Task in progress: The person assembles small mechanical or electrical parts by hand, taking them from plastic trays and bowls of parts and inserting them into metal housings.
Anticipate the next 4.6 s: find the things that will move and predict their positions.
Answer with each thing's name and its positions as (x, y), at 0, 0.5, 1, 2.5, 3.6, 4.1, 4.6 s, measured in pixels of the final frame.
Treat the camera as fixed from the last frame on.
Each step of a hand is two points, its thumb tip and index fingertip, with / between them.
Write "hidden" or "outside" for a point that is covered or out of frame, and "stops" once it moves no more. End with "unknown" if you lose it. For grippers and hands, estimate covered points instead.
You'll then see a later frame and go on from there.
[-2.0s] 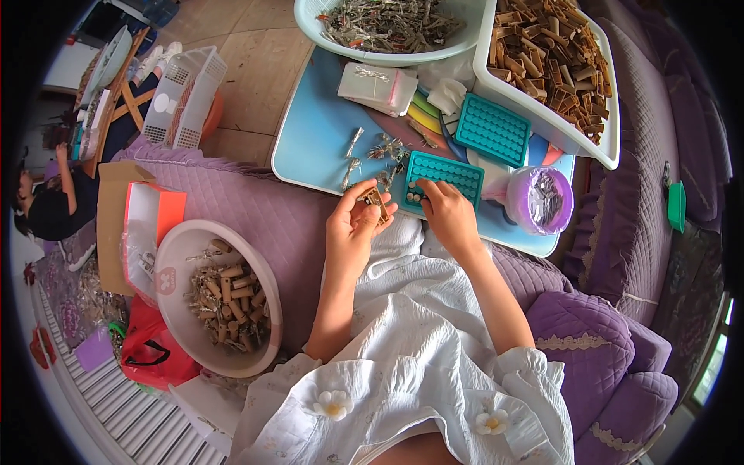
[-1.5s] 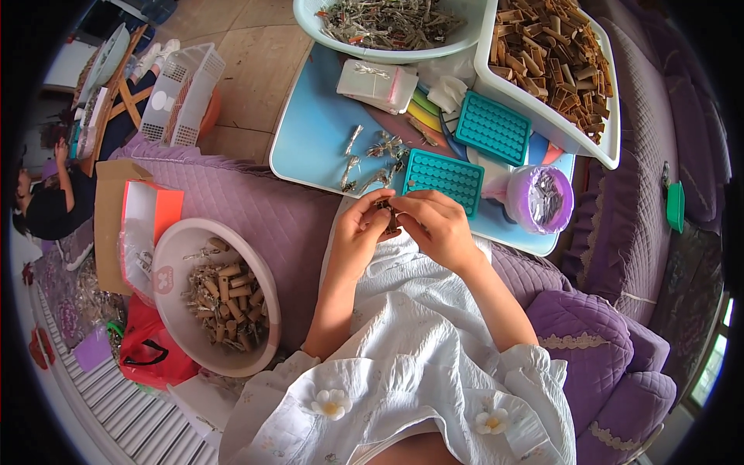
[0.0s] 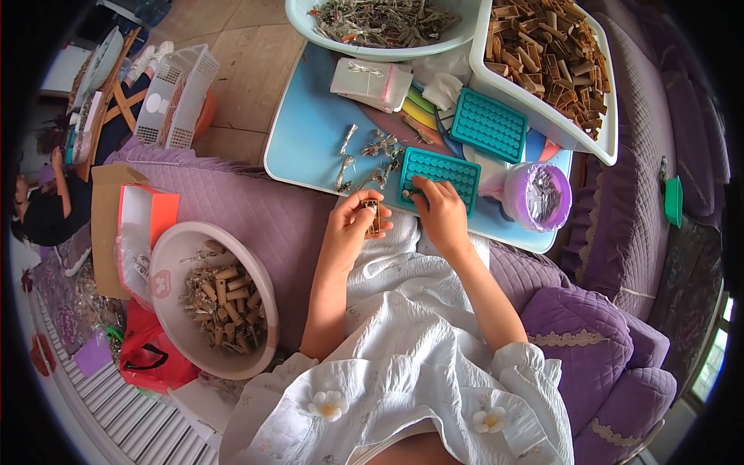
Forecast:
brown housing shell with LED insert: (371, 217) (390, 226) (413, 234) (433, 215) (437, 229) (431, 239) (432, 287)
brown half-shell cover: hidden hidden hidden (572, 114) (453, 237) (440, 241) (433, 281)
silver button cell: (413, 194) (396, 213) hidden hidden hidden hidden hidden
left hand: (369, 208)/(379, 197) (387, 216)/(398, 201) (416, 235)/(425, 220) (421, 201)/(437, 192) (439, 245)/(428, 208) (450, 255)/(438, 211) (437, 311)/(458, 272)
right hand: (418, 195)/(417, 184) (410, 214)/(413, 203) (427, 231)/(422, 213) (582, 110)/(587, 106) (453, 244)/(461, 228) (435, 246)/(451, 228) (410, 297)/(427, 266)

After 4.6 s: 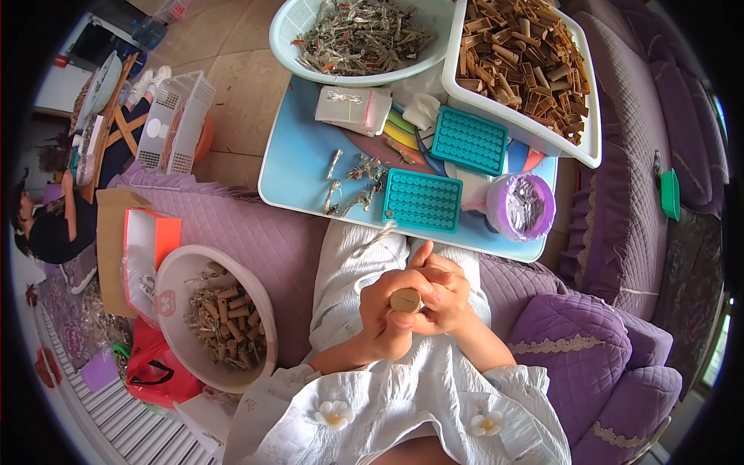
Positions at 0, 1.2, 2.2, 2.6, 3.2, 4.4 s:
brown housing shell with LED insert: (405, 301) (434, 283) (421, 272) (442, 253) (441, 249) (429, 245)
brown half-shell cover: (406, 295) (438, 287) (425, 276) (433, 266) (445, 252) (433, 245)
left hand: (404, 323)/(429, 286) (461, 298)/(422, 278) (436, 271)/(410, 269) (457, 265)/(444, 241) (449, 261)/(443, 239) (432, 255)/(433, 242)
right hand: (389, 311)/(401, 282) (462, 284)/(427, 263) (450, 270)/(423, 259) (441, 247)/(441, 242) (521, 207)/(521, 198) (548, 202)/(545, 199)

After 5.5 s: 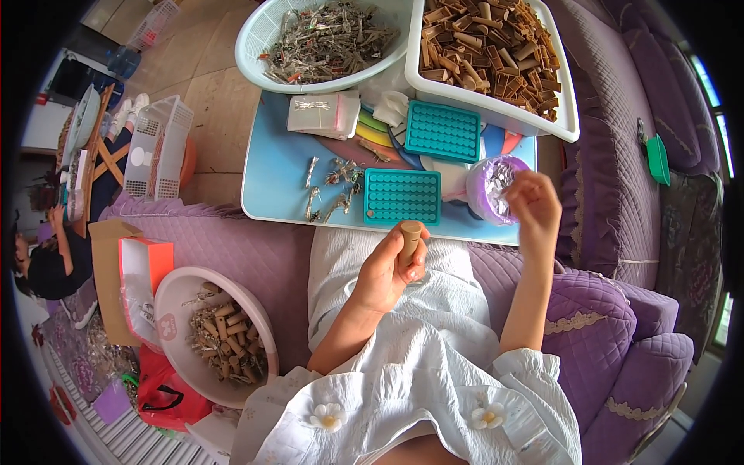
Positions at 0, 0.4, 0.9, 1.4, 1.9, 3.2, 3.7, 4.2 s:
brown housing shell with LED insert: (409, 239) (417, 256) (421, 258) (420, 256) (416, 251) (413, 241) (401, 250) (246, 298)
brown half-shell cover: (413, 241) (419, 258) (423, 261) (422, 258) (420, 253) hidden hidden (250, 298)
thin silvery tab: (507, 195) (426, 248) (430, 249) (429, 246) (424, 245) (416, 242) hidden hidden
left hand: (392, 228)/(423, 235) (399, 235)/(430, 249) (402, 238)/(430, 259) (400, 237)/(429, 259) (406, 240)/(432, 252) (410, 238)/(431, 246) (389, 240)/(411, 246) (256, 306)/(260, 287)
right hand: (507, 195)/(512, 176) (434, 245)/(438, 231) (437, 246)/(440, 243) (435, 245)/(437, 242) (430, 247)/(431, 244) (426, 245)/(426, 241) (409, 243)/(407, 238) (370, 81)/(375, 74)

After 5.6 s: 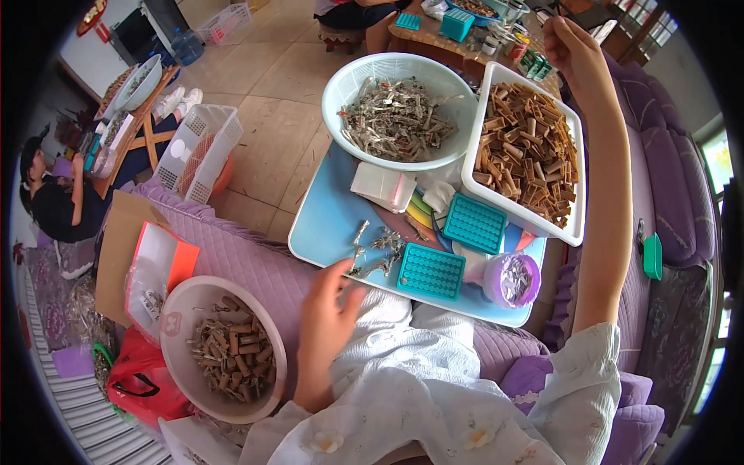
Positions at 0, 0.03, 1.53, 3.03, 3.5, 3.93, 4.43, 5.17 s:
wired LED component with reddish-brown strip: hidden hidden (474, 328) (453, 339) (455, 330) (450, 328) (439, 319) (444, 292)
wired LED component with green circuit board: hidden hidden (487, 320) (468, 338) (469, 334) (470, 324) (448, 329) (427, 299)
left hand: (362, 291)/(350, 263) (376, 287)/(363, 257) (464, 345)/(456, 332) (447, 341)/(433, 333) (445, 332)/(436, 318) (442, 332)/(438, 322) (425, 313)/(430, 305) (441, 302)/(438, 281)
right hand: (559, 23)/(546, 29) (563, 27)/(548, 33) (492, 326)/(496, 316) (474, 349)/(478, 340) (479, 342)/(473, 342) (486, 313)/(474, 336) (468, 317)/(449, 332) (465, 300)/(457, 298)

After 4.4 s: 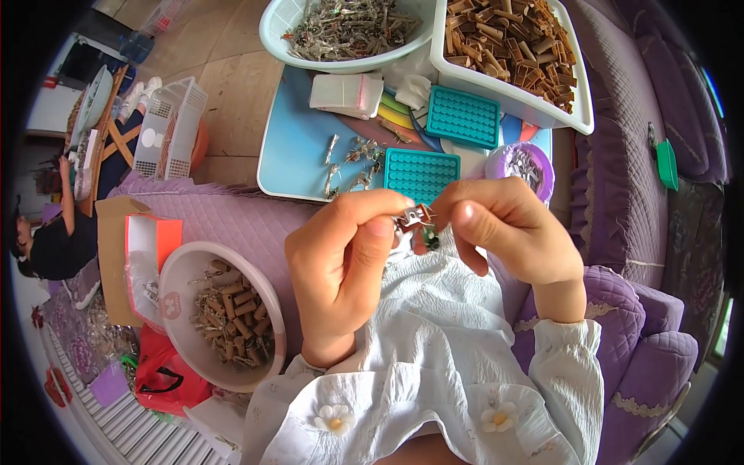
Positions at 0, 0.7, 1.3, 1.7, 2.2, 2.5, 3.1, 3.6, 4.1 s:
wired LED component with reddish-brown strip: (413, 223) (420, 187) (431, 194) (430, 191) (451, 214) (455, 209) (475, 200) (455, 211) (446, 210)
wired LED component with green circuit board: (430, 237) (396, 199) (408, 205) (394, 205) (399, 212) (402, 216) (406, 223) (409, 249) hidden
left hand: (388, 216)/(396, 205) (417, 201)/(405, 170) (429, 205)/(431, 162) (412, 196)/(412, 171) (431, 211)/(438, 197) (433, 216)/(437, 198) (437, 221)/(435, 212) (418, 212)/(428, 217) (426, 211)/(431, 220)
right hand: (456, 213)/(435, 243) (455, 195)/(444, 195) (440, 202)/(450, 179) (440, 201)/(447, 182) (476, 223)/(452, 186) (455, 227)/(438, 175) (466, 205)/(480, 179) (444, 228)/(456, 207) (448, 213)/(451, 199)

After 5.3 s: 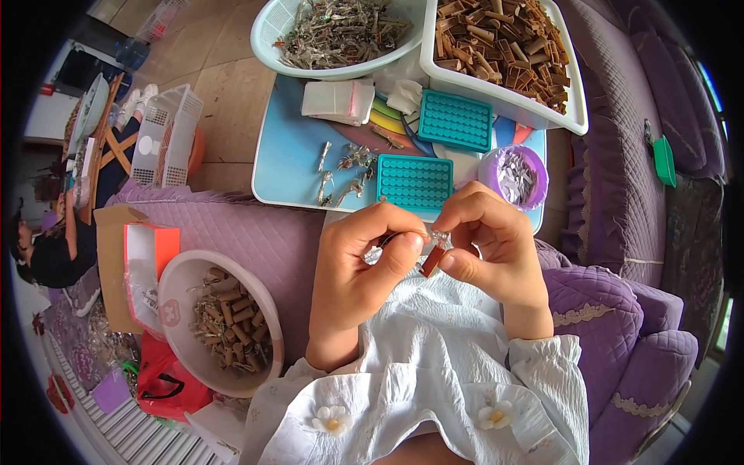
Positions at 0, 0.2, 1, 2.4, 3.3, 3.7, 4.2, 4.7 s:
wired LED component with reddish-brown strip: (436, 252) (444, 225) (442, 222) hidden (609, 186) (587, 171) hidden hidden
wired LED component with green circuit board: (378, 248) (396, 245) hidden hidden hidden hidden hidden hidden
clear LED component with wire leads: hidden hidden hidden hidden (469, 244) (450, 251) (433, 232) (422, 215)
left hand: (417, 238)/(420, 239) (424, 231)/(421, 228) (416, 236)/(417, 230) (379, 38)/outside (458, 208)/(490, 243) (420, 215)/(482, 242) (423, 215)/(443, 247) (417, 220)/(437, 218)
right hand: (440, 255)/(442, 228) (452, 233)/(459, 221) (448, 228)/(431, 176) (600, 181)/(571, 161) (641, 166)/(632, 139) (611, 145)/(598, 122) (563, 143)/(554, 128) (447, 241)/(452, 224)

